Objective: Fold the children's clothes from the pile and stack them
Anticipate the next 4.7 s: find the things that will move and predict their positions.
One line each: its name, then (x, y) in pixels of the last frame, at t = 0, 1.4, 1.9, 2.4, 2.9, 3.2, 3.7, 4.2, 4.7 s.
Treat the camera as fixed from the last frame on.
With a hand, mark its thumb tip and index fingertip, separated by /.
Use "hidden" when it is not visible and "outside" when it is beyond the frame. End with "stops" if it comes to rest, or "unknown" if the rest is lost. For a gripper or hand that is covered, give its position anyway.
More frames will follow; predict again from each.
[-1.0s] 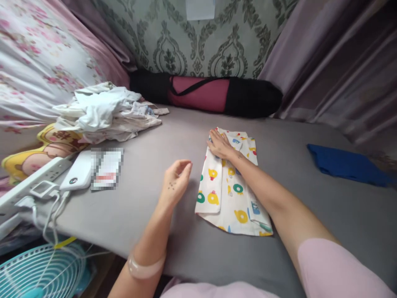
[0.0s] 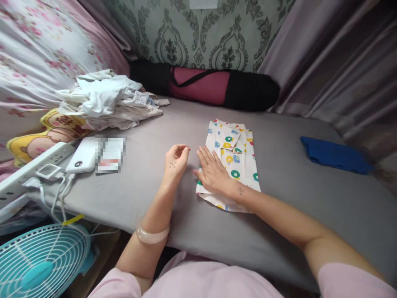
white shirt with colorful print: (230, 166) (233, 166) (235, 166) (234, 165) (238, 156) (236, 150) (234, 150) (232, 149) (233, 146)
left hand: (190, 147)/(188, 147) (223, 205)/(229, 185) (203, 202)/(213, 190) (200, 195)/(207, 193) (205, 169)/(211, 167) (207, 151)/(212, 149) (207, 151)/(211, 144) (210, 167)/(217, 160) (207, 164)/(215, 157)
right hand: (193, 171)/(196, 153) (241, 221)/(231, 201) (264, 222)/(259, 197) (270, 214)/(254, 205) (275, 187)/(262, 179) (268, 164)/(259, 158) (259, 161)/(253, 154) (239, 170)/(233, 157) (222, 164)/(217, 151)

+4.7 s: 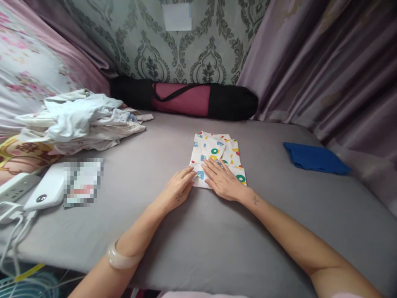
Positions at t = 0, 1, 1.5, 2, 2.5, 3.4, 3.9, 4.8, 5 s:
white shirt with colorful print: (217, 161) (217, 163) (218, 163) (218, 163) (219, 162) (220, 190) (220, 174) (215, 167) (216, 167)
left hand: (192, 182)/(199, 174) (181, 171)/(186, 162) (188, 176)/(192, 168) (194, 186)/(198, 179) (195, 180)/(197, 178) (182, 212)/(194, 212) (190, 164)/(191, 161) (194, 150)/(194, 149) (192, 152)/(193, 147)
right hand: (207, 181)/(202, 166) (187, 178)/(185, 165) (190, 183)/(189, 168) (231, 193)/(227, 175) (242, 195)/(236, 185) (267, 225)/(246, 218) (253, 171)/(246, 167) (237, 155)/(237, 155) (241, 156)/(238, 154)

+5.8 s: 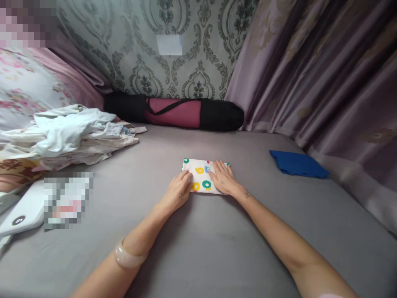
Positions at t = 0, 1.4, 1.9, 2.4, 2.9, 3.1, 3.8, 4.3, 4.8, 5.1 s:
left hand: (190, 183)/(193, 175) (177, 176)/(183, 170) (184, 171)/(184, 168) (189, 169)/(185, 170) (193, 166)/(187, 164) (192, 162)/(187, 158) (195, 173)/(191, 176) (182, 180)/(184, 177) (177, 178)/(181, 177) (176, 178)/(180, 176)
right hand: (209, 172)/(212, 163) (180, 174)/(183, 164) (219, 167)/(217, 162) (230, 167)/(231, 171) (223, 169)/(224, 170) (223, 168)/(224, 167) (240, 186)/(229, 182) (211, 169)/(213, 160) (204, 169)/(206, 159) (193, 169)/(196, 160)

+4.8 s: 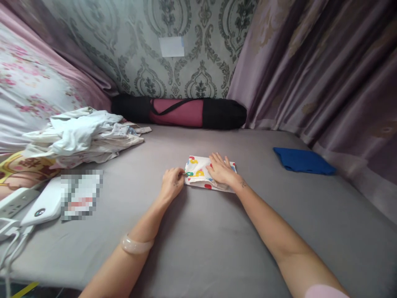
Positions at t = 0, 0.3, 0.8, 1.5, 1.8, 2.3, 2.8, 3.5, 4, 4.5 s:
white shirt with colorful print: (210, 173) (211, 173) (210, 174) (211, 174) (211, 174) (212, 173) (212, 173) (209, 175) (210, 175) (227, 168)
left hand: (181, 176)/(185, 174) (180, 175)/(184, 174) (177, 174)/(182, 172) (186, 173)/(189, 173) (189, 177)/(192, 176) (189, 176)/(192, 176) (186, 174)/(188, 173) (188, 168)/(185, 173) (201, 169)/(194, 170) (233, 157)/(221, 143)
right hand: (207, 166)/(209, 157) (196, 167)/(200, 158) (189, 165)/(192, 156) (205, 163)/(209, 155) (212, 168)/(217, 159) (217, 172)/(223, 163) (194, 182)/(191, 171) (245, 173)/(245, 180) (232, 180)/(232, 175) (241, 173)/(237, 172)

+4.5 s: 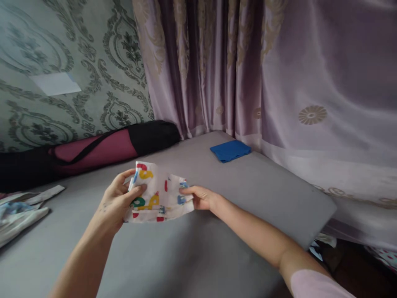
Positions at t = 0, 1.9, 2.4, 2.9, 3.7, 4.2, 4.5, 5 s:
white shirt with colorful print: (159, 195) hidden (225, 143) (221, 143) (218, 142) (220, 144) (218, 147) (193, 156)
left hand: (149, 187)/(141, 174) (183, 193)/(188, 186) (183, 192)/(188, 186) (183, 192)/(187, 187) (183, 192)/(188, 189) (183, 191)/(188, 189) (184, 191)/(188, 189) (188, 192)/(187, 189)

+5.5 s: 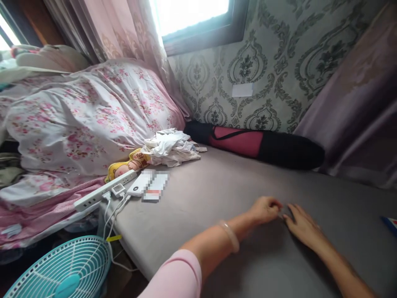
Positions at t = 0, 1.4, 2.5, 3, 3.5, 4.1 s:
small white garment: (169, 142) (174, 136) (236, 171) (249, 190) (267, 231) (269, 237)
right hand: (288, 215)/(287, 206) (255, 212)/(253, 208) (255, 205)/(258, 184) (312, 194)/(304, 188) (306, 209)/(297, 204) (309, 223)/(300, 220)

